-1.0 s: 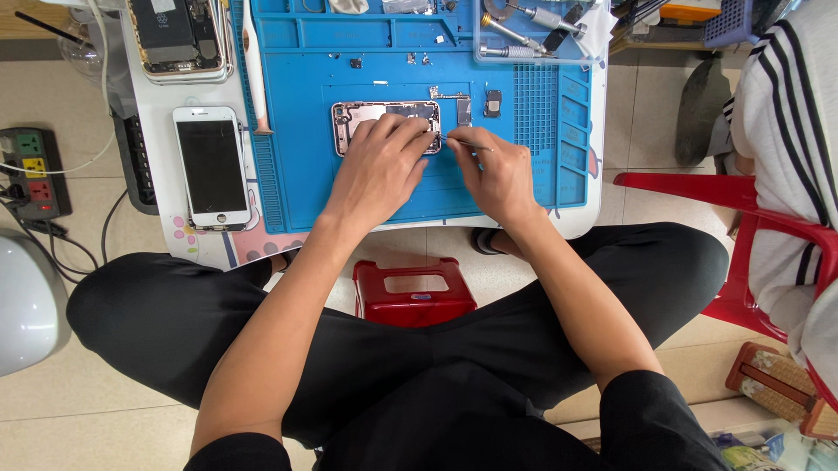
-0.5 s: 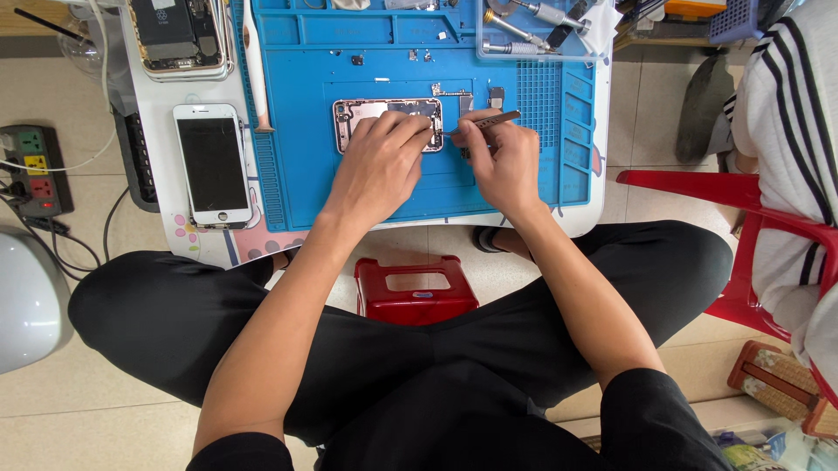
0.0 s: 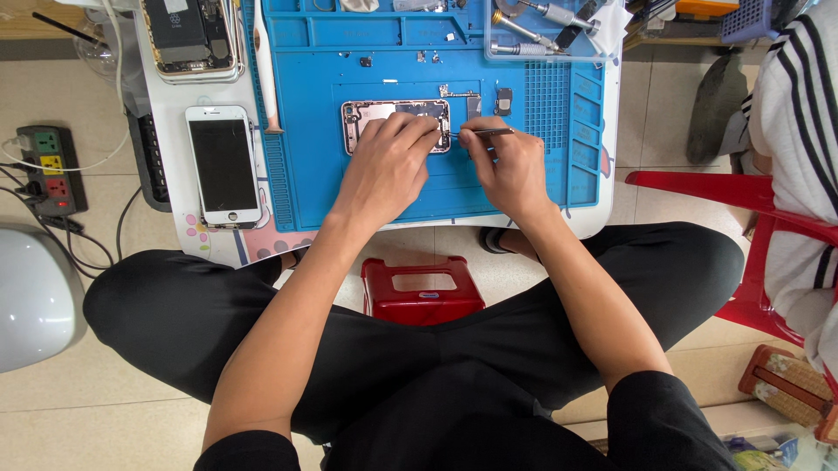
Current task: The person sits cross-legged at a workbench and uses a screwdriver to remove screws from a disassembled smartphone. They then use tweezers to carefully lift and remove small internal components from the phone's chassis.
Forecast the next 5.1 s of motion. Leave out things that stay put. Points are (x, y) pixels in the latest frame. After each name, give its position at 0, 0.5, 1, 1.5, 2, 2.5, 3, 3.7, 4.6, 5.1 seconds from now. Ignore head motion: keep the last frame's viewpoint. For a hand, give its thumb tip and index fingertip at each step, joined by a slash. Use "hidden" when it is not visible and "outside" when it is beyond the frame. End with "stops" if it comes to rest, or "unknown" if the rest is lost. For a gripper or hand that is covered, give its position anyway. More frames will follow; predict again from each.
metal tweezers: (482, 132) (478, 134) (484, 132) (484, 131) (487, 131) (481, 139) (484, 133) (496, 131) (500, 170) (497, 170)
tiny metal phone component: hidden hidden hidden hidden hidden hidden hidden (448, 150) (444, 128) (446, 129)
left hand: (420, 152)/(437, 139) (417, 155)/(439, 141) (417, 156)/(438, 142) (418, 157)/(439, 141) (418, 158)/(439, 141) (418, 156)/(439, 140) (421, 155)/(437, 138) (437, 144)/(442, 146) (439, 129)/(445, 119) (444, 133)/(449, 126)
right hand: (468, 131)/(462, 129) (467, 134)/(462, 131) (469, 131)/(464, 131) (467, 130)/(463, 129) (469, 130)/(463, 129) (463, 136)/(456, 132) (467, 134)/(461, 130) (472, 137)/(463, 139) (469, 151)/(458, 150) (464, 152)/(453, 151)

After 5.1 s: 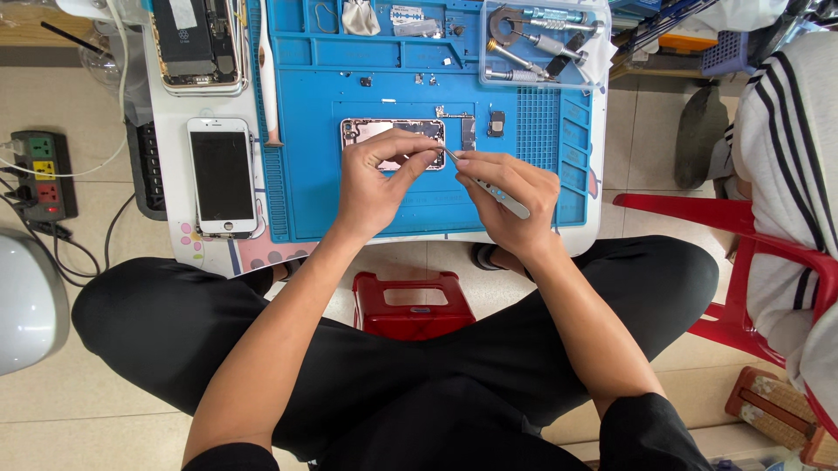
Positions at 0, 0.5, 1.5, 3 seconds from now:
metal tweezers: (490, 187) (492, 181) (447, 208) (472, 160)
tiny metal phone component: (441, 147) (439, 146) (407, 212) hidden
left hand: (439, 151)/(444, 144) (444, 159)/(445, 141) (408, 174)/(413, 164) (419, 172)/(416, 163)
right hand: (458, 169)/(448, 168) (461, 163)/(453, 163) (425, 206)/(419, 206) (453, 157)/(454, 156)

